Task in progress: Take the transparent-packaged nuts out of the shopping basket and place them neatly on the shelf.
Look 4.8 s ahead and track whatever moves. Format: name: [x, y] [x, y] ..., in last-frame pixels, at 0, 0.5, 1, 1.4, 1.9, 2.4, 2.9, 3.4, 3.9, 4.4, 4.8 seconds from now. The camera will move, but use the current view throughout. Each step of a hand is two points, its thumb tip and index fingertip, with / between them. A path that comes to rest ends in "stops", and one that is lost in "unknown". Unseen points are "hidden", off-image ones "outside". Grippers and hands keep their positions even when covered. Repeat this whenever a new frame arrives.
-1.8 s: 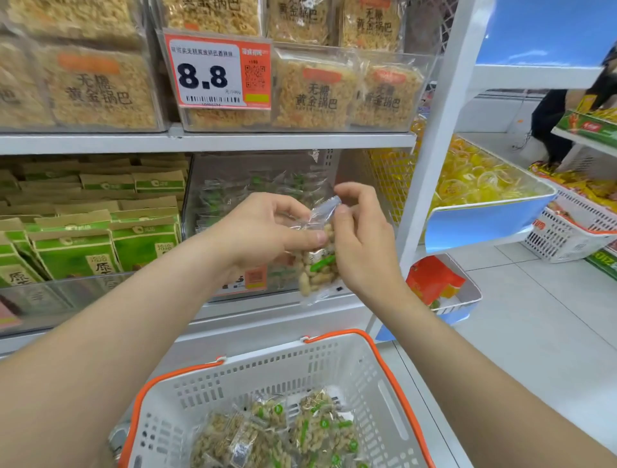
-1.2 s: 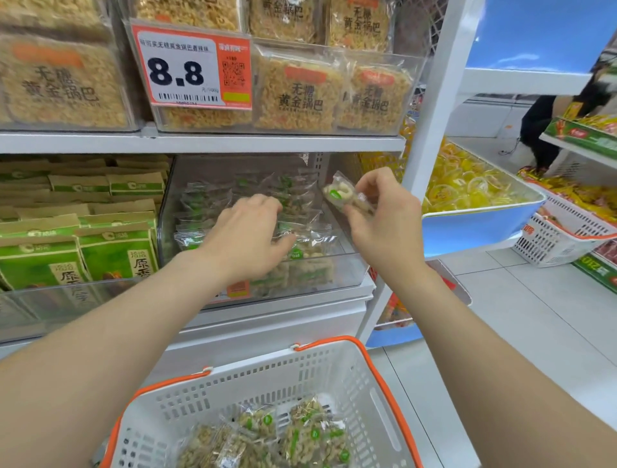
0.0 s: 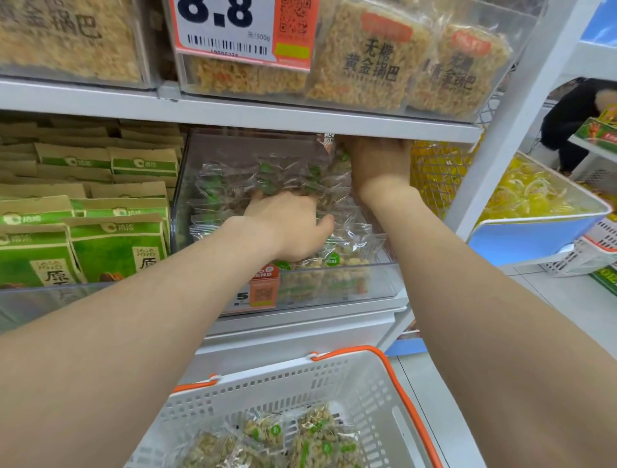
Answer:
clear nut packet with green label: hidden [341, 174] [334, 182] [370, 268] [356, 328] [403, 382] [389, 313] [408, 180] [366, 187] [359, 195] [353, 208]
clear plastic shelf bin: [287, 230] [287, 230] [287, 230] [287, 230] [296, 235] [317, 248] [322, 252] [305, 256] stops
left hand: [332, 210]/[311, 210] [334, 213]/[308, 223] [316, 259]/[294, 248] [264, 281]/[259, 280] [258, 273]/[260, 280] [272, 307]/[285, 299] [329, 316]/[284, 301] [332, 225]/[323, 225] [342, 204]/[335, 204] [339, 212]/[332, 223] [338, 215]/[326, 226]
right hand: [366, 157]/[350, 139] [363, 176]/[340, 166] [365, 202]/[349, 178] [410, 220]/[416, 242] [353, 282]/[367, 287] [377, 322]/[393, 314] [397, 244]/[412, 274] [436, 170]/[430, 162] [385, 212]/[380, 176] [387, 192]/[370, 175] [371, 188]/[356, 178]

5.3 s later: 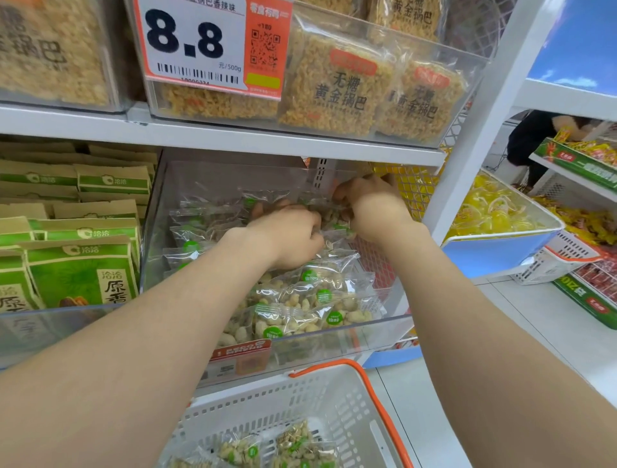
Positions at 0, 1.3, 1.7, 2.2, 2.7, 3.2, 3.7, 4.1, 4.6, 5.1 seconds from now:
clear nut packet with green label: hidden hidden hidden hidden hidden hidden outside outside outside [324, 346]
left hand: [315, 234]/[305, 244] [317, 228]/[312, 224] [318, 227]/[318, 220] [318, 229]/[311, 232] [300, 323]/[315, 323] outside outside outside outside [317, 326]/[321, 332]
right hand: [358, 212]/[338, 205] [352, 222]/[342, 213] [368, 218]/[353, 204] [366, 220]/[346, 216] [324, 386]/[337, 408] outside outside outside outside/[270, 426] [330, 335]/[330, 296]

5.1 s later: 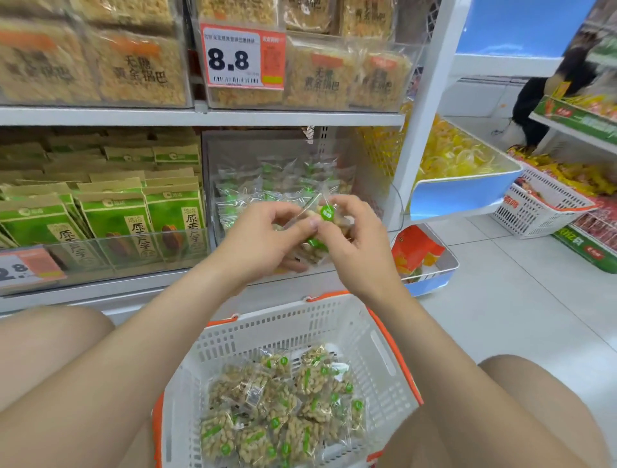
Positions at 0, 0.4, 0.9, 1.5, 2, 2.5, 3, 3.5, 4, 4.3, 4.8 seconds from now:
clear nut packet with green label: [318, 230] [351, 155] [339, 170] [337, 189] [336, 187] [340, 186] stops
clear nut packet with green label: hidden hidden hidden hidden hidden hidden hidden hidden hidden [282, 399] [290, 380]
left hand: [314, 218]/[317, 225] [314, 190]/[310, 174] [323, 195]/[316, 188] [324, 194]/[318, 192] [324, 196]/[317, 211] [327, 222]/[317, 224] [296, 354]/[280, 357] [237, 407]/[278, 401] [244, 401]/[267, 378] [229, 421]/[273, 411] [287, 373]/[298, 370]
right hand: [320, 220]/[321, 205] [358, 163]/[355, 143] [353, 170]/[347, 159] [354, 185]/[340, 182] [353, 183]/[343, 182] [339, 191]/[332, 187] [320, 335]/[313, 331] [280, 327]/[274, 322] [284, 316]/[280, 314] [286, 335]/[276, 326] [298, 313]/[291, 308]

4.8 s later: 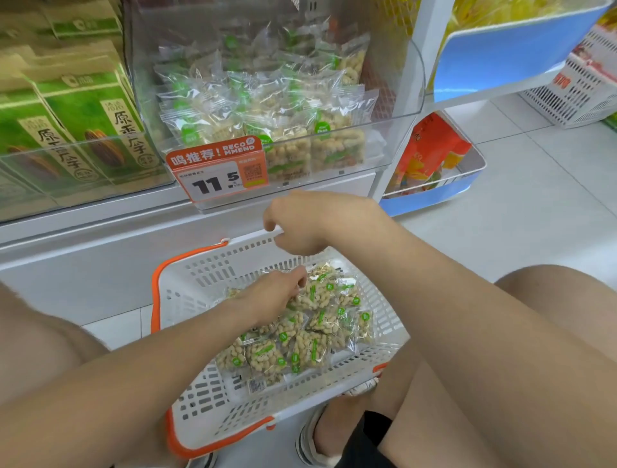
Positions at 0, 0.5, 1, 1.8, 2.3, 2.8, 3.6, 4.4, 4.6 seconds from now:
clear nut packet with green label: [292, 301] [326, 237] [331, 74] [344, 45] [332, 70] [343, 67] [351, 70] stops
left hand: [287, 295]/[299, 291] [315, 181]/[320, 189] [266, 54]/[276, 46] [316, 81]/[303, 100] [318, 80]/[312, 94] [319, 79]/[310, 92] [330, 192]/[297, 206] [247, 380]/[273, 386] [252, 361]/[279, 358]
right hand: [288, 234]/[281, 228] [314, 220]/[308, 192] [341, 61]/[358, 62] [371, 27]/[344, 1] [363, 49]/[322, 46] [364, 64]/[353, 39] [358, 162]/[335, 176] [297, 255]/[290, 262] [299, 251]/[297, 257]

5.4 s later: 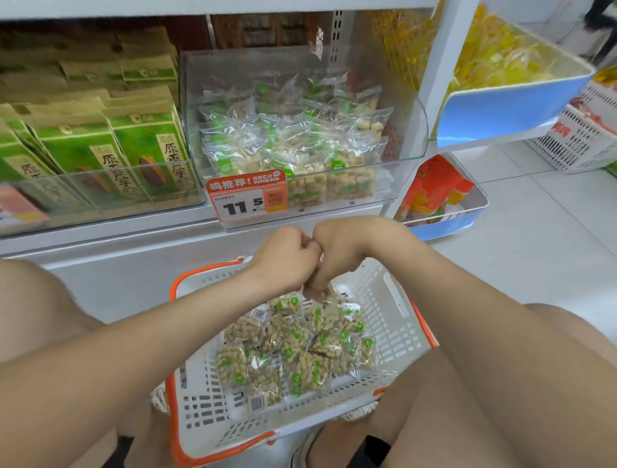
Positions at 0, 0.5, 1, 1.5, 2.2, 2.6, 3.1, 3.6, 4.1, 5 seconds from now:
clear nut packet with green label: [318, 291] [338, 197] [372, 109] [378, 92] [367, 116] [372, 108] [364, 130] [362, 131] [370, 126] [378, 142]
left hand: [312, 242]/[309, 263] [302, 147]/[323, 150] [320, 133]/[324, 138] [337, 168]/[336, 132] [338, 175]/[335, 154] [347, 172]/[345, 125] [351, 172]/[341, 151] [353, 170]/[344, 148] [345, 166]/[346, 142] [292, 367]/[315, 366]
right hand: [309, 297]/[331, 281] [327, 193]/[336, 196] [371, 100]/[388, 78] [387, 89]/[384, 70] [382, 111]/[355, 98] [395, 101]/[361, 92] [375, 137]/[358, 126] [372, 139]/[366, 130] [380, 133]/[372, 119] [315, 273]/[304, 270]

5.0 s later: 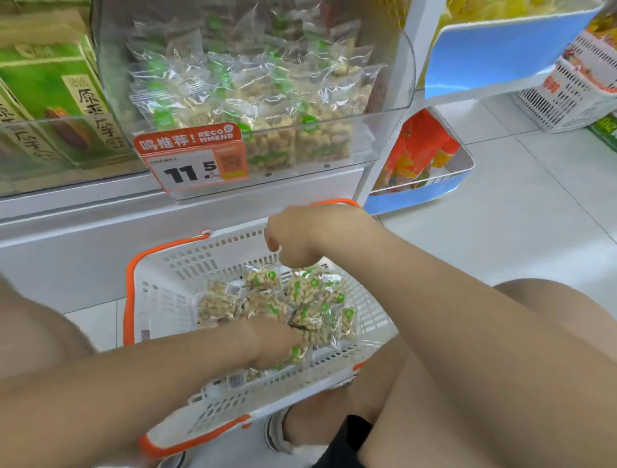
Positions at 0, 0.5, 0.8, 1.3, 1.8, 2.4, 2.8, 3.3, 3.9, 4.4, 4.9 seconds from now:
clear nut packet with green label: [292, 349] [299, 343] [302, 340] [309, 253] [343, 46] [393, 4] [371, 68] [354, 88] [356, 91] [366, 105] [366, 105]
left hand: [269, 345]/[294, 342] [284, 354]/[315, 354] [282, 344]/[291, 341] [302, 223]/[302, 228] [291, 82]/[293, 106] [317, 124]/[338, 82] [326, 99]/[328, 92] [302, 101]/[320, 91] [317, 93]/[320, 89] [275, 174]/[264, 179] [248, 268]/[250, 267]
right hand: [287, 247]/[276, 244] [288, 240]/[271, 232] [284, 236]/[271, 231] [314, 264]/[323, 234] [337, 63]/[344, 44] [388, 33]/[375, 3] [377, 80]/[358, 68] [359, 96]/[346, 87] [374, 88]/[355, 82] [318, 205]/[318, 220] [305, 284]/[303, 283]

